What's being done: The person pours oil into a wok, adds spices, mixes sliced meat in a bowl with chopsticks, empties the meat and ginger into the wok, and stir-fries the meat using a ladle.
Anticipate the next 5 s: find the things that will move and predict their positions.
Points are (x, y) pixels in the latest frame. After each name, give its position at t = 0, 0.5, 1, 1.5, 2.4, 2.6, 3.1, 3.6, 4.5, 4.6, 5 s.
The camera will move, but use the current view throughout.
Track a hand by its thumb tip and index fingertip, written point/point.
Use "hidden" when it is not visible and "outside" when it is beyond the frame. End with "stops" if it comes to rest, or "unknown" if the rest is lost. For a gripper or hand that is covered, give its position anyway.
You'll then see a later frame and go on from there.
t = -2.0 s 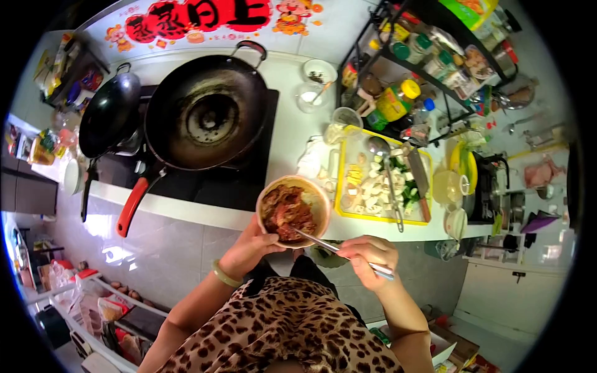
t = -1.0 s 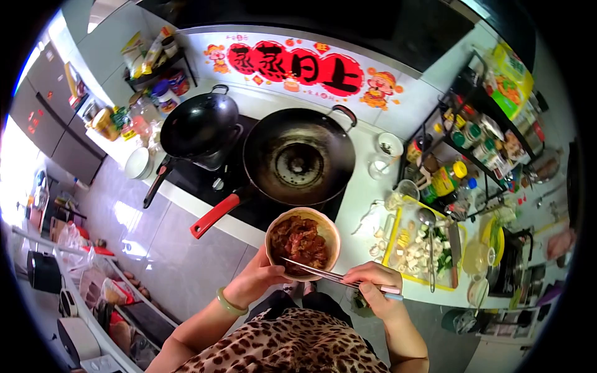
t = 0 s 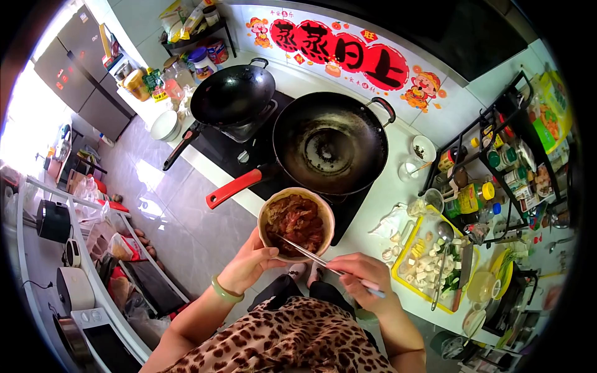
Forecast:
small cream ceramic bowl: (296, 225) (298, 224) (287, 218) (287, 166) (324, 142) (318, 145) (332, 116) (318, 188) (363, 268) (365, 269) (369, 267)
pair of metal chopsticks: (328, 266) (314, 268) (309, 262) (321, 212) (358, 180) (348, 183) (357, 187) (408, 245) (387, 281) (387, 283) (389, 286)
marinated sliced meat: (295, 224) (302, 222) (290, 218) (278, 166) (315, 147) (314, 150) (322, 162) (326, 165) stops
left hand: (269, 235)/(270, 205) (271, 236)/(272, 204) (262, 231)/(261, 200) (255, 161)/(257, 140) (301, 126)/(301, 118) (308, 130)/(305, 121) (298, 114)/(328, 82) (291, 189)/(292, 159) (345, 266)/(349, 253) (347, 266)/(350, 253) (349, 272)/(345, 258)
right hand: (333, 262)/(326, 250) (332, 262)/(326, 254) (314, 263)/(308, 248) (303, 210)/(296, 197) (329, 169)/(328, 160) (321, 166)/(321, 158) (338, 162)/(338, 159) (427, 252)/(416, 238) (365, 277)/(366, 269) (367, 277)/(367, 268) (414, 238)/(416, 227)

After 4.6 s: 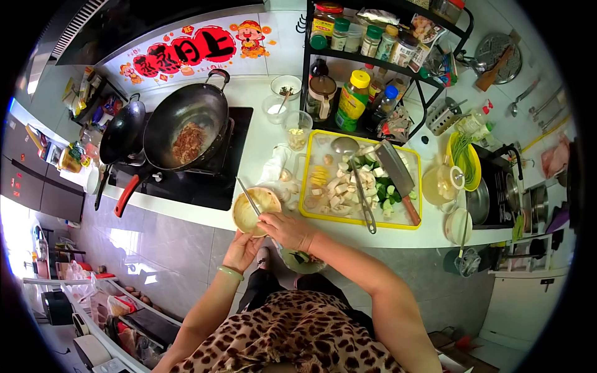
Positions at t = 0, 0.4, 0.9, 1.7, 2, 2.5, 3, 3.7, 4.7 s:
marinated sliced meat: (188, 142) (188, 142) (188, 142) (188, 142) (188, 142) (188, 142) (188, 142) (188, 142) (186, 128)
yellow ginger strips: (319, 175) (317, 175) (316, 177) (256, 146) (221, 143) (170, 140) (170, 140) (170, 140) (174, 136)
long steel ladle: (357, 180) (357, 180) (357, 180) (357, 180) (357, 180) (357, 180) (357, 180) (354, 155) (191, 121)
left hand: (242, 216)/(245, 203) (228, 217)/(220, 205) (300, 161)/(303, 159) (227, 122)/(237, 121) (153, 95)/(162, 97) (115, 164)/(112, 149) (153, 225)/(153, 212) (192, 248)/(195, 241) (121, 255)/(122, 251)
right hand: (263, 218)/(255, 208) (314, 161)/(310, 149) (310, 164)/(311, 154) (322, 152)/(325, 151) (309, 168)/(314, 158) (308, 161)/(313, 154) (296, 101)/(291, 97) (359, 189)/(364, 180) (201, 124)/(212, 120)

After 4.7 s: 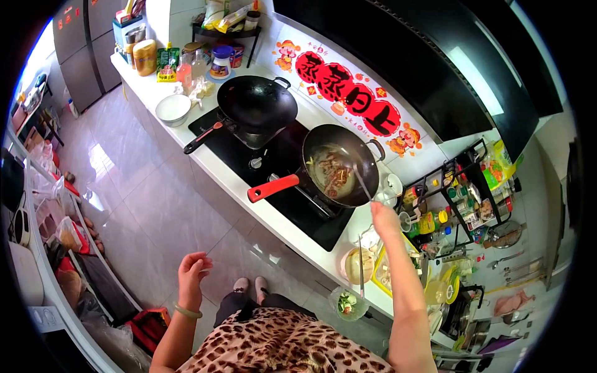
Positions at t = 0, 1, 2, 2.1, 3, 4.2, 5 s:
marinated sliced meat: (334, 174) (323, 172) (334, 187) (334, 186) (324, 171) (333, 181) (328, 174)
yellow ginger strips: (331, 177) (320, 167) (341, 194) (343, 192) hidden hidden hidden
long steel ladle: (363, 185) (348, 196) (376, 197) (384, 198) (350, 178) (350, 187) (347, 188)
left hand: (193, 246)/(196, 241) (207, 251)/(210, 246) (219, 228)/(223, 223) (224, 190)/(226, 185) (265, 184)/(268, 184) (266, 183)/(269, 184) unknown
right hand: (364, 190)/(365, 191) (358, 210)/(361, 212) (396, 214)/(397, 204) (406, 218)/(406, 209) (363, 191)/(364, 189) (367, 202)/(371, 205) (367, 205)/(370, 209)

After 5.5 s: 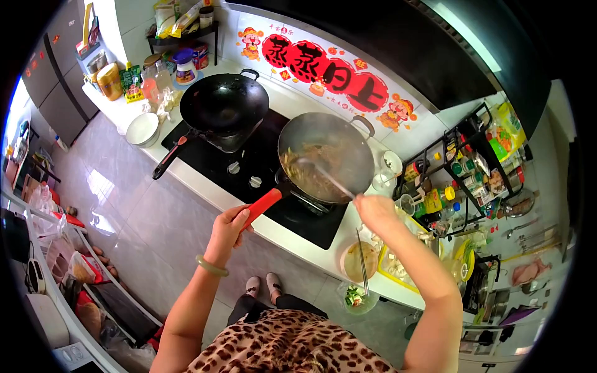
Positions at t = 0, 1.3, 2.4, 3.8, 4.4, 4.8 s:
marinated sliced meat: (315, 167) (321, 173) (316, 159) (315, 165) (314, 161) (320, 154)
long steel ladle: (331, 180) (363, 206) (365, 159) (357, 200) (349, 181) (367, 160)
right hand: (351, 188)/(357, 192) (385, 214)/(392, 215) (370, 163)/(376, 169) (380, 212)/(383, 216) (361, 192)/(349, 175) (373, 163)/(369, 156)

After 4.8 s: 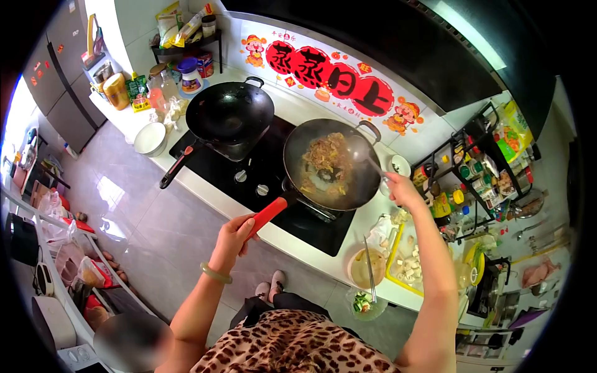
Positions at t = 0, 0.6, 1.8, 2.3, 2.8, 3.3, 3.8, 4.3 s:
marinated sliced meat: (326, 160) (319, 175) (315, 166) (319, 168) (319, 175) (324, 172) (327, 162) (316, 152)
long steel ladle: (374, 166) (350, 202) (325, 194) (356, 197) (332, 163) (351, 216) (358, 168) (353, 197)
right hand: (380, 168)/(376, 161) (378, 224)/(370, 211) (349, 219)/(342, 203) (381, 219)/(373, 204) (344, 173)/(341, 168) (396, 236)/(384, 222) (372, 179)/(370, 178) (373, 227)/(372, 219)

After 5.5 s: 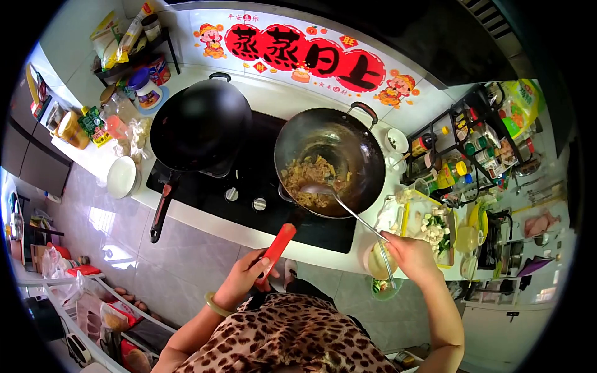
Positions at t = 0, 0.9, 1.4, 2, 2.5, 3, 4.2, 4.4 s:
marinated sliced meat: (310, 180) (323, 173) (316, 174) (316, 173) (315, 171) (309, 169) (318, 178) (316, 178)
long steel ladle: (348, 209) (355, 206) (351, 204) (348, 175) (373, 175) (348, 196) (364, 182) (348, 199)
right hand: (378, 232)/(375, 220) (384, 223)/(381, 218) (382, 222)/(380, 219) (370, 190)/(366, 173) (391, 196)/(389, 181) (380, 210)/(370, 189) (378, 199)/(378, 190) (371, 211)/(370, 202)

